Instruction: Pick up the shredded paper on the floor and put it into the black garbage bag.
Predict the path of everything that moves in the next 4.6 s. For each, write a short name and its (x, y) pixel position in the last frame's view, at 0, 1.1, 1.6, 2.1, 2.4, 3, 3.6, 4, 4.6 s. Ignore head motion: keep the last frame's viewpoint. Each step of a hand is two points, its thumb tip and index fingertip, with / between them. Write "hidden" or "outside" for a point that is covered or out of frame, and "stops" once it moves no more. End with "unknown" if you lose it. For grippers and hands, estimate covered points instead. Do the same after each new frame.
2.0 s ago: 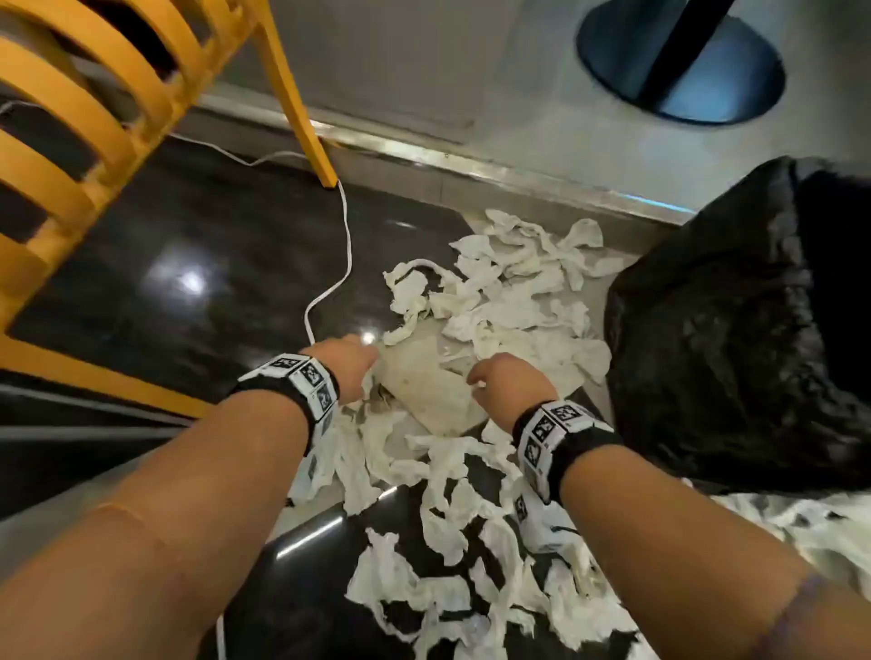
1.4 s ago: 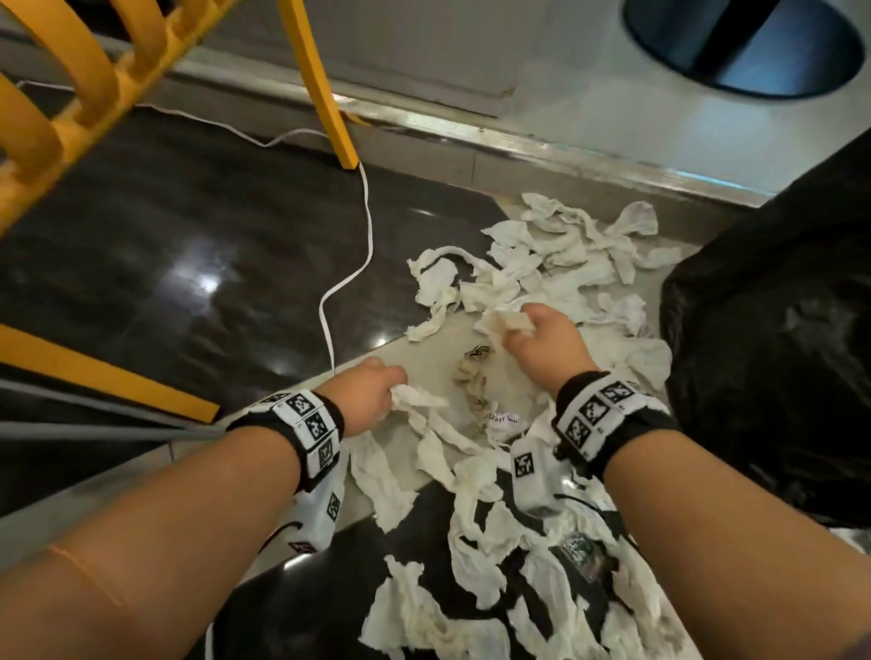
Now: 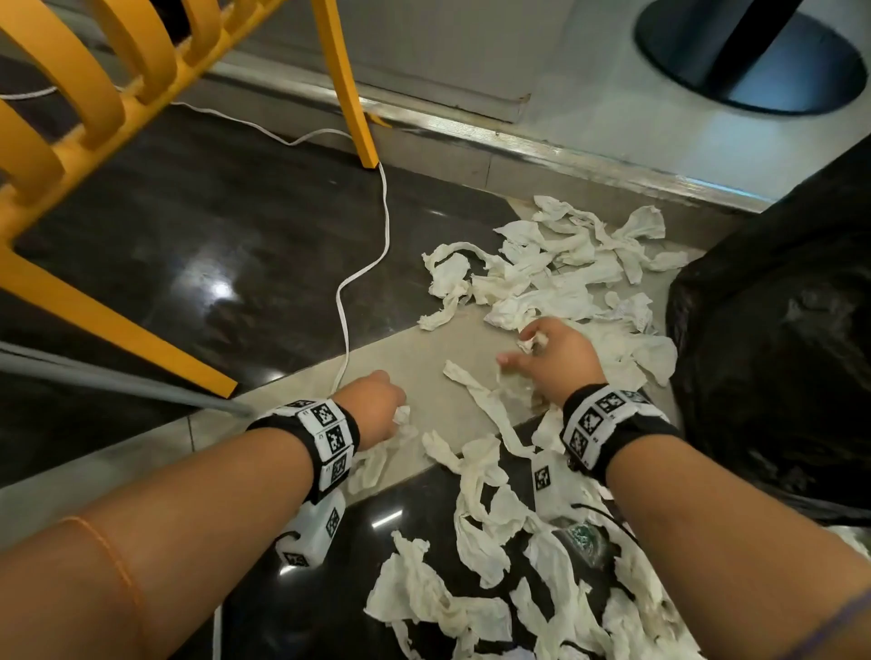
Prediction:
bunch of white shredded paper: (524, 357) outside outside hidden hidden hidden hidden hidden hidden
small bunch of white shredded paper: (388, 435) (406, 420) outside hidden hidden hidden hidden hidden hidden
large bunch of white shredded paper: (476, 504) (476, 504) (476, 504) (476, 504) (483, 512) (483, 420) (512, 543) (527, 519) (536, 573)
small wad of white shredded paper: (422, 592) (422, 592) (422, 592) (422, 592) (422, 592) (454, 601) (431, 520) (415, 553) (413, 533)
left hand: (389, 417)/(389, 411) (437, 386)/(421, 381) outside (700, 308)/(707, 293) (400, 511)/(414, 498) (402, 618)/(483, 631) (433, 522)/(437, 518) (446, 547)/(454, 534) (425, 553)/(434, 532)
right hand: (499, 355)/(519, 335) outside outside outside (505, 485)/(476, 454) (519, 406)/(505, 400) (540, 576)/(505, 529) (511, 498)/(528, 507) (534, 563)/(514, 539)

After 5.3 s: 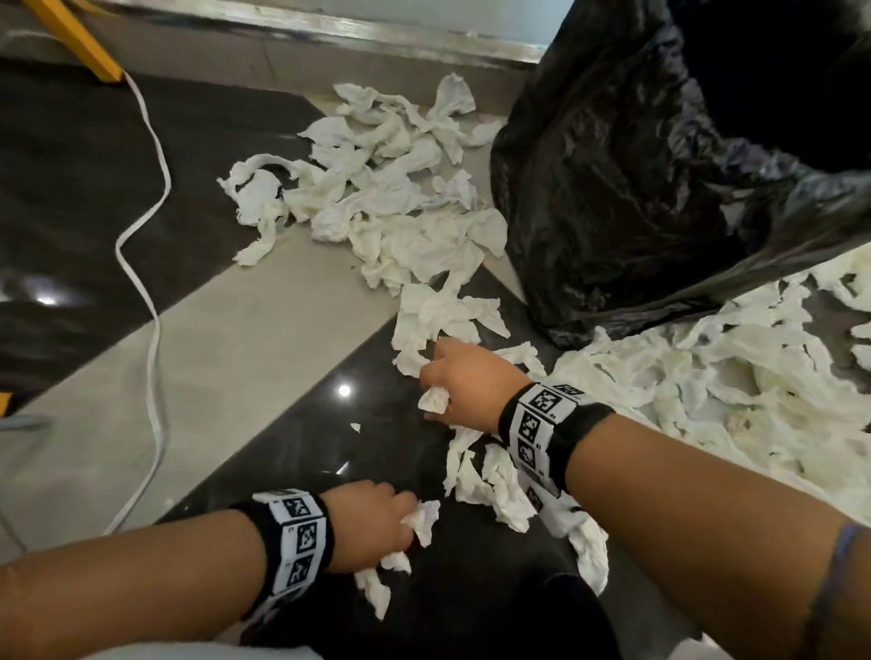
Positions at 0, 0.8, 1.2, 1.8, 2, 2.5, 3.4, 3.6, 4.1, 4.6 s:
large bunch of white shredded paper: (456, 422) (431, 373) outside (688, 83) (702, 99) (702, 99) hidden hidden hidden hidden
small wad of white shredded paper: (408, 533) (260, 441) (204, 364) (306, 80) outside hidden hidden hidden hidden hidden
bunch of white shredded paper: (425, 241) (425, 241) (425, 241) (425, 241) (425, 241) (425, 241) (416, 184) (426, 200) (405, 249) (412, 215)
crumpled bunch of white shredded paper: (261, 197) (261, 197) (261, 197) hidden hidden hidden (363, 180) (353, 216) (246, 165) (336, 238)
left hand: (377, 538)/(385, 531) (267, 442)/(251, 434) (227, 363)/(198, 357) (338, 82)/(321, 77) outside (498, 70)/(503, 6) (361, 183)/(360, 168) (350, 224)/(346, 220) (325, 179)/(306, 151) (322, 224)/(321, 217)
right hand: (424, 412)/(425, 387) (417, 339)/(405, 333) outside outside outside outside (416, 140)/(425, 168) (424, 193)/(430, 182) (378, 285)/(366, 275) (423, 222)/(411, 192)

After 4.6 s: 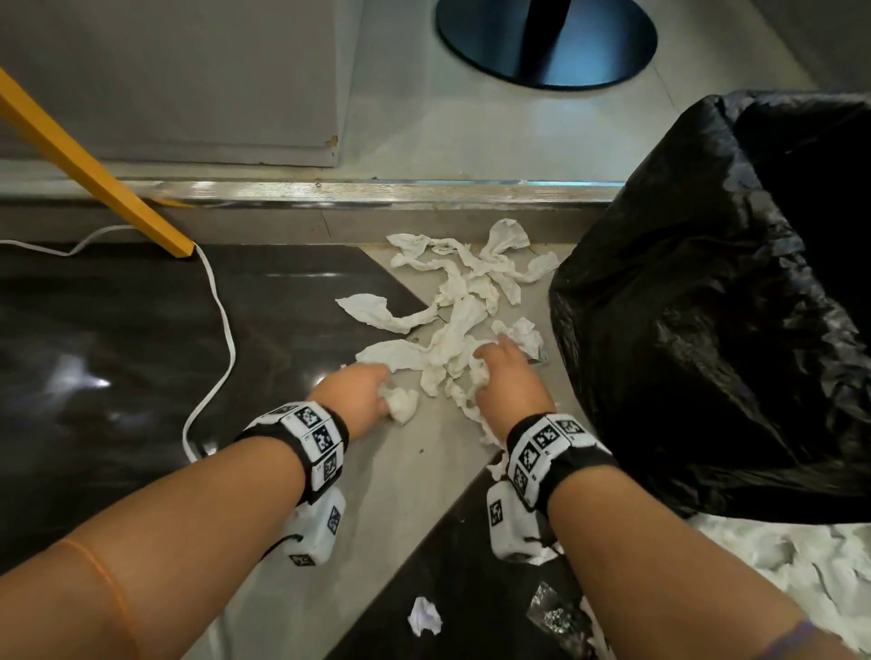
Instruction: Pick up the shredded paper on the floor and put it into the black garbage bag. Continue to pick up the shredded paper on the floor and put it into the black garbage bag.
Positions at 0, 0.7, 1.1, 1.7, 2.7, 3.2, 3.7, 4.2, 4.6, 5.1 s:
bunch of white shredded paper: (476, 374) (529, 319) outside outside outside hidden hidden hidden hidden hidden
crumpled bunch of white shredded paper: (397, 401) (464, 354) (553, 276) (584, 275) hidden hidden hidden hidden hidden hidden
white paper strips: (378, 313) (378, 313) (378, 313) (378, 313) (378, 313) (378, 313) (378, 313) (391, 283) (370, 320) (341, 309)
twisted white paper strips: (479, 261) (479, 261) (479, 261) (479, 261) (479, 261) (479, 261) (479, 261) (479, 261) (490, 253) (485, 289)
left hand: (385, 398)/(383, 387) (455, 385)/(455, 368) (537, 257)/(552, 230) (599, 227)/(582, 228) outside (482, 222)/(498, 206) (415, 317)/(458, 267) (432, 301)/(426, 309) (381, 304)/(362, 315) (349, 286)/(335, 283)
right hand: (491, 390)/(475, 355) (538, 305)/(538, 285) outside outside outside outside/(869, 62) (561, 385)/(549, 368) (534, 343)/(525, 334) (518, 321)/(484, 270) (482, 282)/(491, 283)

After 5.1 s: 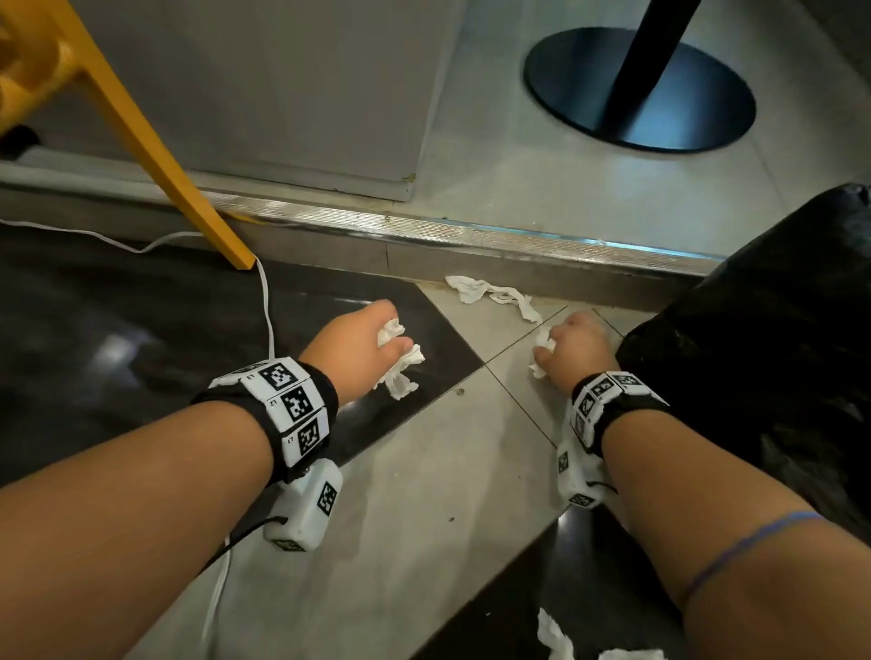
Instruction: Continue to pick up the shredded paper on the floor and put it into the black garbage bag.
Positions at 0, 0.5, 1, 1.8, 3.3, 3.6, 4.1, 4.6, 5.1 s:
white paper strips: (399, 361) (406, 382) (457, 317) (673, 321) hidden hidden hidden hidden hidden
twisted white paper strips: (543, 347) (496, 295) (502, 383) outside hidden hidden hidden hidden hidden
bunch of long white paper strips: outside outside outside outside outside outside outside (693, 650) outside
left hand: (409, 334)/(393, 326) (413, 356)/(396, 355) (474, 291)/(459, 288) (646, 282)/(645, 283) outside/(529, 604) outside outside outside outside
right hand: (543, 342)/(552, 343) (524, 334)/(514, 304) (520, 357)/(522, 365) outside outside/(626, 633) outside outside outside outside

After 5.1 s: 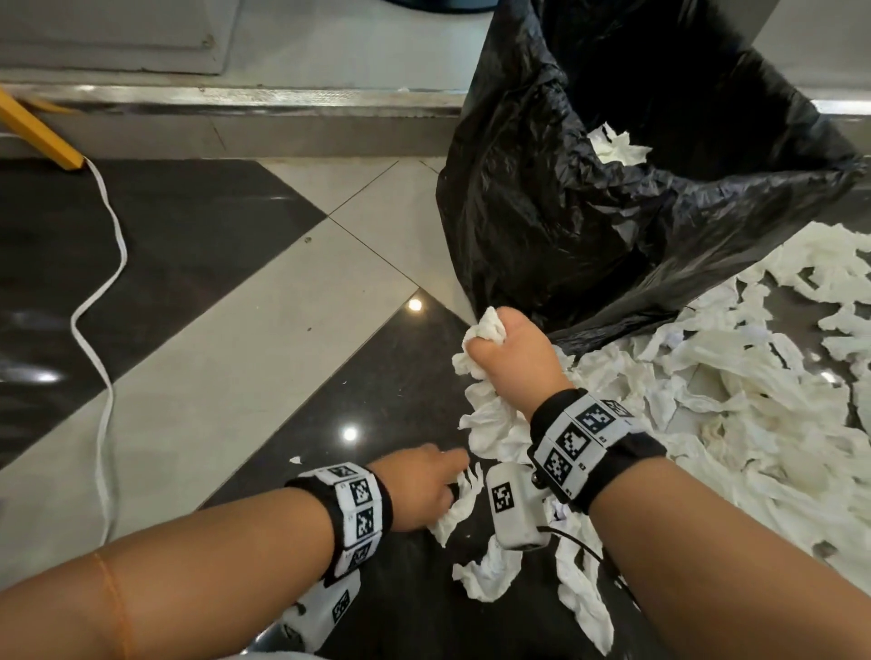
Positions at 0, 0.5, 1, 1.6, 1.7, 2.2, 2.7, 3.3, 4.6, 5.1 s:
bunch of long white paper strips: (486, 367) (619, 121) outside (669, 146) (669, 146) hidden hidden hidden hidden hidden
small white paper scrap: (459, 504) (458, 483) (397, 456) (553, 251) (691, 83) hidden hidden hidden hidden hidden
bunch of white shredded paper: hidden (538, 419) (538, 419) (538, 419) (538, 419) (538, 419) (540, 432) (492, 382) (451, 398) (483, 424)
wad of white shredded paper: hidden hidden hidden hidden hidden hidden hidden hidden (619, 354) (585, 386)
left hand: (447, 485)/(460, 471) (427, 496)/(418, 493) (389, 463)/(380, 451) (456, 254)/(405, 300) (542, 125)/(491, 180) (798, 105)/(756, 0) (517, 410)/(511, 381) (514, 366)/(507, 358) (473, 401)/(469, 390) (493, 431)/(501, 417)
right hand: (473, 339)/(475, 338) (579, 18)/(645, 31) outside (740, 79)/outside (821, 0)/outside outside/(861, 62) (565, 448)/(535, 422) (560, 419)/(537, 354) (635, 350)/(604, 345) (605, 393)/(577, 382)

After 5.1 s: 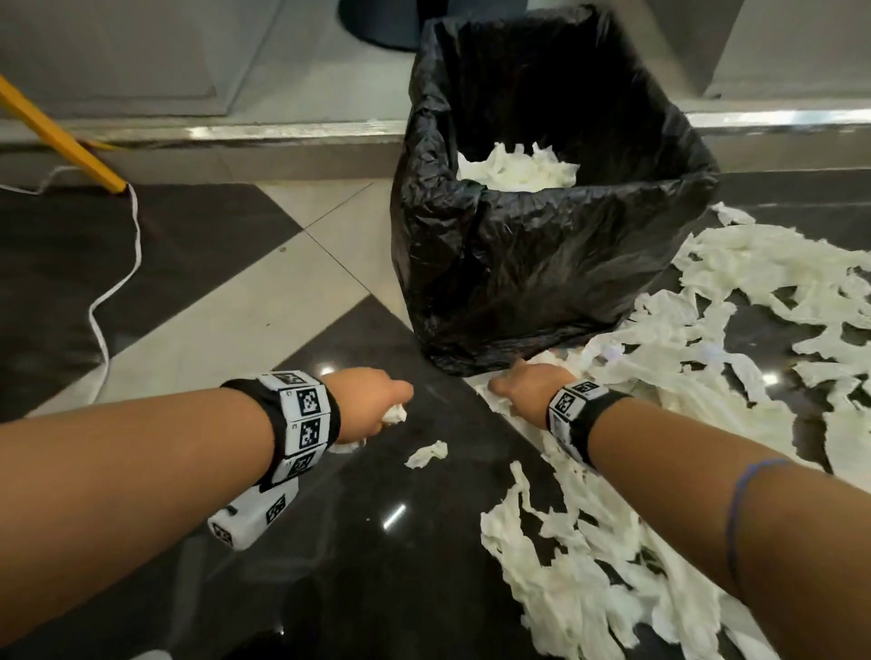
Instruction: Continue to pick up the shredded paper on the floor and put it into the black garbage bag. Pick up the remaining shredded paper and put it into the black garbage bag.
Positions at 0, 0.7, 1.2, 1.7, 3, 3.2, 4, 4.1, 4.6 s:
bunch of white shredded paper: (388, 415) (529, 522) (512, 512) (496, 572) (499, 73) (527, 159) stops
wad of white shredded paper: (501, 391) (543, 357) (535, 348) (554, 285) hidden hidden hidden hidden hidden
heap of white shredded paper: hidden hidden (807, 544) (807, 544) (807, 544) (807, 544) (642, 471) (650, 458) (663, 452)
left hand: (379, 418)/(393, 407) (547, 572)/(522, 503) (542, 496)/(515, 478) (514, 535)/(512, 514) outside/(528, 17) (552, 21)/(538, 42) (580, 454)/(585, 447) (574, 436)/(576, 429) (542, 396)/(536, 394)
right hand: (516, 398)/(496, 387) (545, 351)/(542, 350) (532, 343)/(536, 350) (549, 264)/(567, 276) (739, 109)/(725, 136) (779, 192)/(766, 204) (634, 447)/(612, 447) (624, 412)/(604, 410) (656, 458)/(624, 402)

